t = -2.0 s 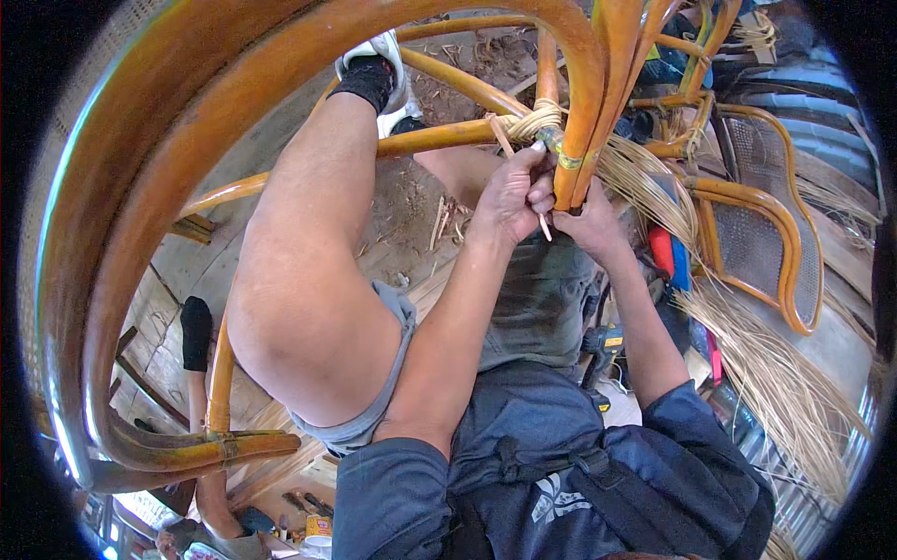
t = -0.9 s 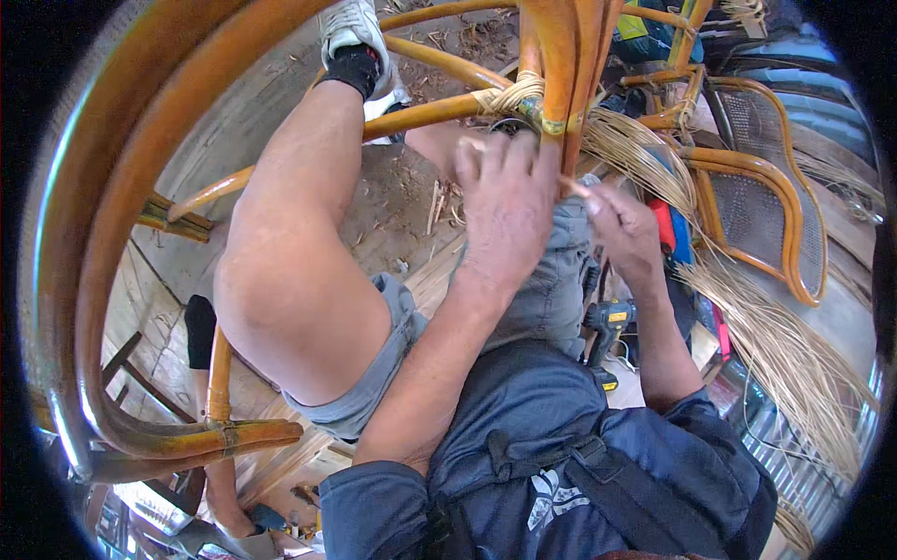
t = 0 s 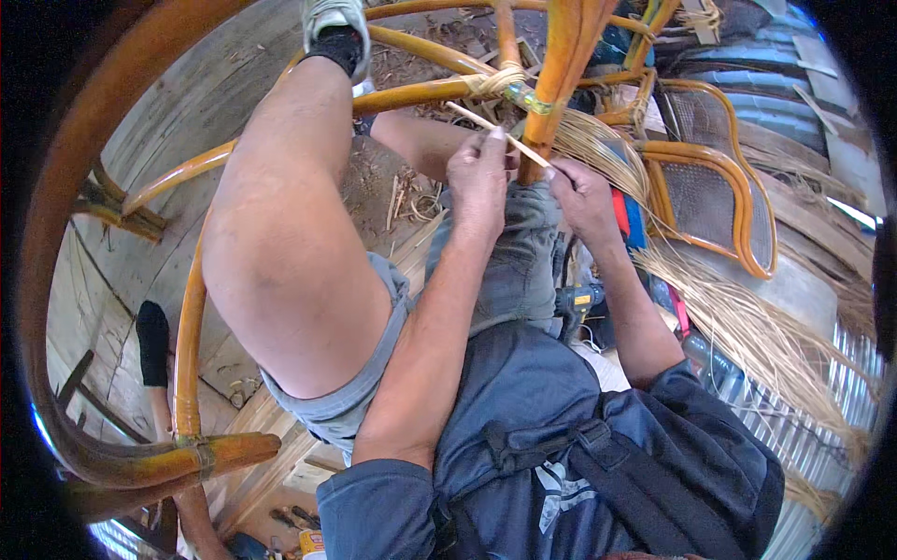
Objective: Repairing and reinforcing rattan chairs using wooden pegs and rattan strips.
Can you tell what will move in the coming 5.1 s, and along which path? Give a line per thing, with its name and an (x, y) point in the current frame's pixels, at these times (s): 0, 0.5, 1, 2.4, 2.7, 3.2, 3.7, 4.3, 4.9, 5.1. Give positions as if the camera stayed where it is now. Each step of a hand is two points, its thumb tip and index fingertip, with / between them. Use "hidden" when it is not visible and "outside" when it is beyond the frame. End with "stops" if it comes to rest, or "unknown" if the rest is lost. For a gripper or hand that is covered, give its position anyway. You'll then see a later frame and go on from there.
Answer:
orange rattan chair frame: (367, 102) (367, 102) (374, 94) (311, 2) outside outside outside outside outside outside
thin wooden peg: (502, 136) (522, 120) (608, 129) (529, 73) (529, 70) (537, 77) (538, 74) (543, 82) (538, 57) (540, 60)
left hand: (498, 131)/(509, 142) (525, 131)/(525, 142) (553, 133)/(546, 117) (494, 43)/(488, 54) (447, 38)/(469, 49) (451, 35)/(473, 41) (531, 67)/(495, 43) (526, 73)/(491, 57) (522, 34)/(480, 15) (482, 73)/(468, 34)
right hand: (548, 175)/(547, 169) (558, 165)/(553, 164) (592, 158)/(582, 160) (532, 111)/(527, 111) (531, 109)/(523, 110) (535, 109)/(523, 113) (534, 103)/(518, 108) (540, 100)/(524, 102) stops

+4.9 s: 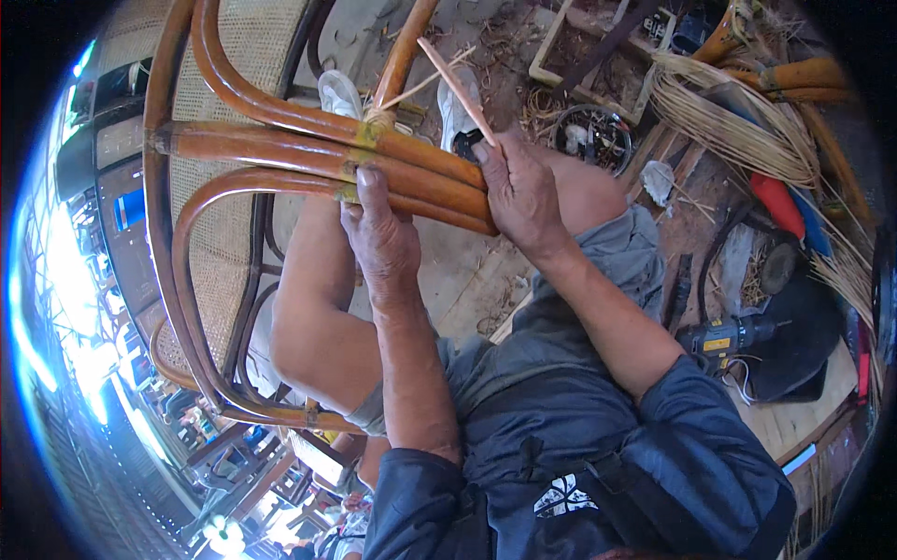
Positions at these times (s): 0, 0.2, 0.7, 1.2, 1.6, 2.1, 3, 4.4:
orange rattan chair frame: (287, 175) (294, 163) (305, 185) (327, 222) (336, 236) (352, 252) (389, 216) (400, 198)
thin wooden peg: (464, 98) (472, 98) (504, 99) (515, 103) (536, 108) (531, 186) (510, 203) (539, 169)
left hand: (363, 172)/(362, 143) (413, 181)/(379, 156) (425, 172)/(411, 150) (428, 165)/(437, 147) (466, 175)/(458, 153) (495, 177)/(490, 163) (525, 167)/(506, 150) (562, 167)/(517, 131)
right hand: (484, 150)/(489, 150) (493, 154)/(498, 151) (515, 151)/(518, 154) (521, 152)/(527, 154) (539, 159)/(545, 159) (592, 225)/(597, 213) (540, 247)/(545, 220) (559, 212)/(582, 181)

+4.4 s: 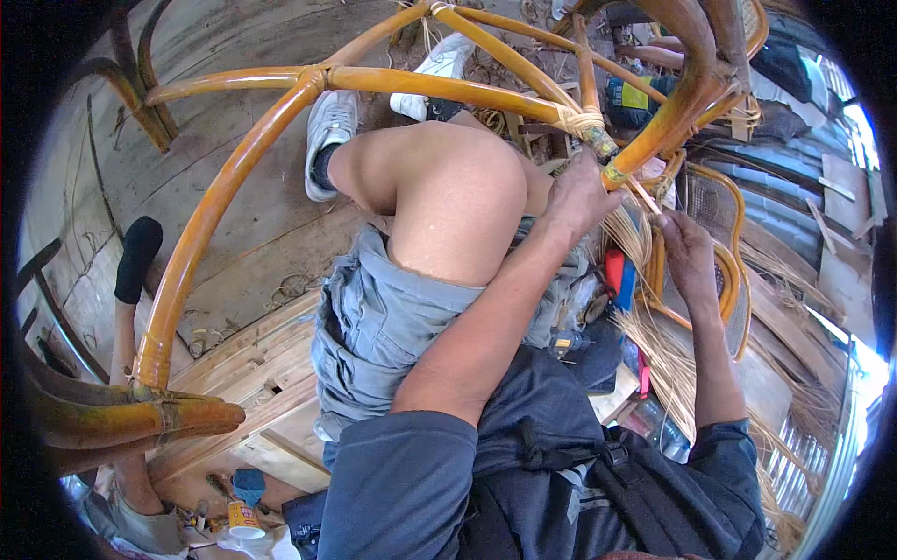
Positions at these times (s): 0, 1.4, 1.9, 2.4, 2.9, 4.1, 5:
orange rattan chair frame: (385, 81) (393, 76) (394, 77) (386, 79) (396, 82) outside outside
thin wooden peg: (643, 195) (643, 188) (631, 184) (634, 183) (640, 195) outside (579, 94)
left hand: (619, 194)/(592, 151) (621, 193)/(595, 153) (618, 192)/(596, 149) (620, 193)/(597, 148) (618, 188)/(601, 154) outside outside
right hand: (661, 222)/(659, 215) (652, 199)/(651, 213) (644, 194)/(647, 204) (644, 200)/(647, 209) (672, 232)/(673, 235) (630, 19)/(630, 15) (580, 114)/(558, 113)

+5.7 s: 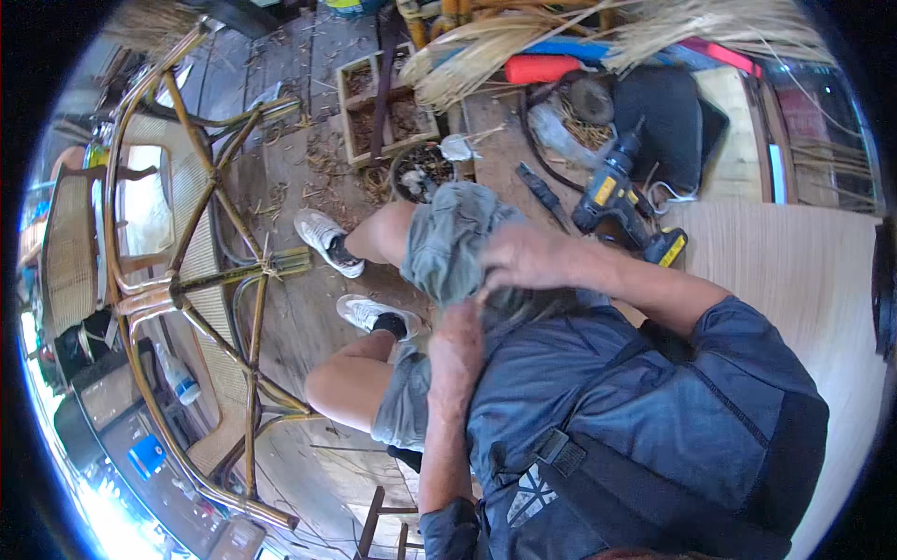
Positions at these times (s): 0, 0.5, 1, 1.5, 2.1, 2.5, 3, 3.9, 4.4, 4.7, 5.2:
thin wooden peg: (481, 295) (355, 278) (368, 266) (372, 292) (362, 304) (374, 315) stops
dark-bladed knife: (547, 199) (547, 199) (547, 199) (462, 253) (379, 309) (381, 307) (385, 316) (388, 303) (380, 289) (381, 309) (385, 313)
left hand: (472, 312)/(470, 305) (376, 302)/(386, 305) (389, 298)/(391, 289) (391, 319)/(394, 306) (380, 324)/(390, 319) (389, 333)/(398, 329) (388, 336)/(393, 333) (393, 333)/(398, 331) (392, 337)/(401, 333) (384, 338)/(384, 326) (386, 334)/(388, 328)
right hand: (496, 274)/(496, 259) (696, 122)/(691, 116) (576, 161)/(577, 155) (539, 153)/(540, 156) (385, 319)/(389, 308) (389, 304)/(398, 292) (390, 321)/(391, 307) (392, 315)/(396, 304) (386, 299)/(391, 286) (395, 321)/(389, 311) (386, 313)/(390, 301)

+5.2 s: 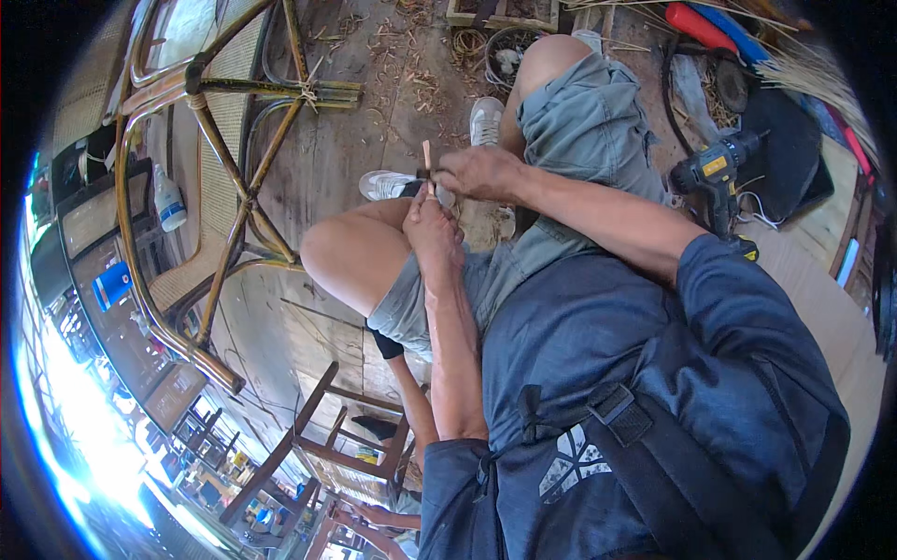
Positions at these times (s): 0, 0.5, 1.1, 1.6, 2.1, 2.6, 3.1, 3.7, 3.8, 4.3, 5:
dark-bladed knife: (433, 174) (436, 172) (435, 152) (426, 184) (430, 126) (428, 161) (435, 159) (427, 143) (428, 149) (429, 139) (436, 157)
right hand: (437, 172)/(444, 163) (441, 174)/(446, 173) (434, 158)/(453, 160) (442, 176)/(442, 168) (432, 142)/(446, 137) (437, 176)/(439, 165) (439, 168)/(445, 162) (432, 154)/(444, 146) (436, 164)/(447, 153) (441, 160)/(451, 148) (447, 161)/(441, 145)

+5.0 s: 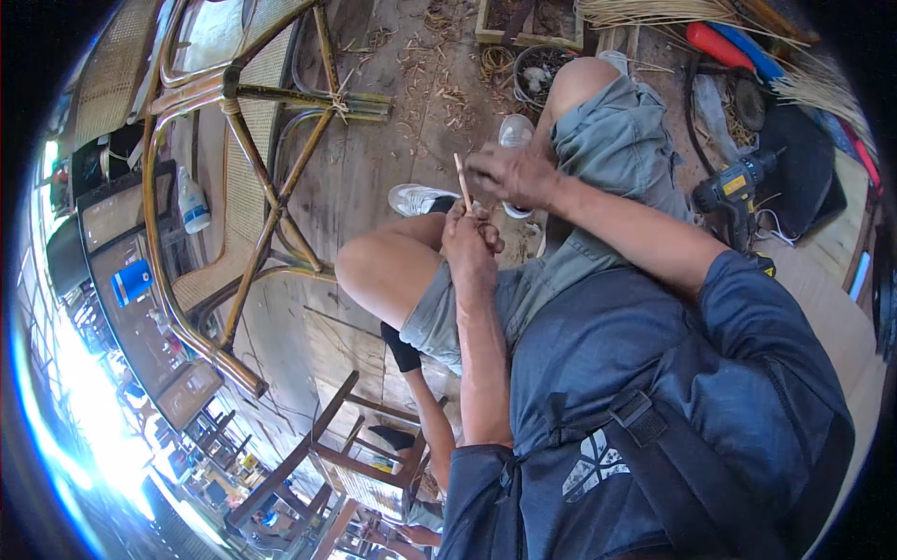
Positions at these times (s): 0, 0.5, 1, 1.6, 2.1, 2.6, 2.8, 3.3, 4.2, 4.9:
thin wooden peg: (464, 186) (462, 184) (453, 184) (456, 180) (448, 197) (463, 181) (459, 183) (455, 185) (472, 199) (466, 193)
dark-bladed knife: (472, 172) (471, 177) (466, 196) (469, 197) (483, 135) (475, 202) (470, 195) (466, 199) hidden (486, 156)
left hand: (471, 211)/(476, 207) (470, 200)/(473, 186) (470, 209)/(471, 190) (467, 211)/(465, 193) (459, 228)/(459, 209) (475, 209)/(481, 205) (470, 209)/(481, 206) (467, 210)/(475, 201) (477, 222)/(476, 203) (472, 218)/(467, 199)
right hand: (483, 176)/(477, 161) (483, 181)/(480, 173) (481, 186)/(477, 181) (481, 194)/(477, 185) (487, 143)/(486, 134) (486, 200)/(483, 190) (487, 196)/(485, 187) (479, 197)/(477, 191) (490, 145)/(492, 140) (490, 163)/(491, 156)

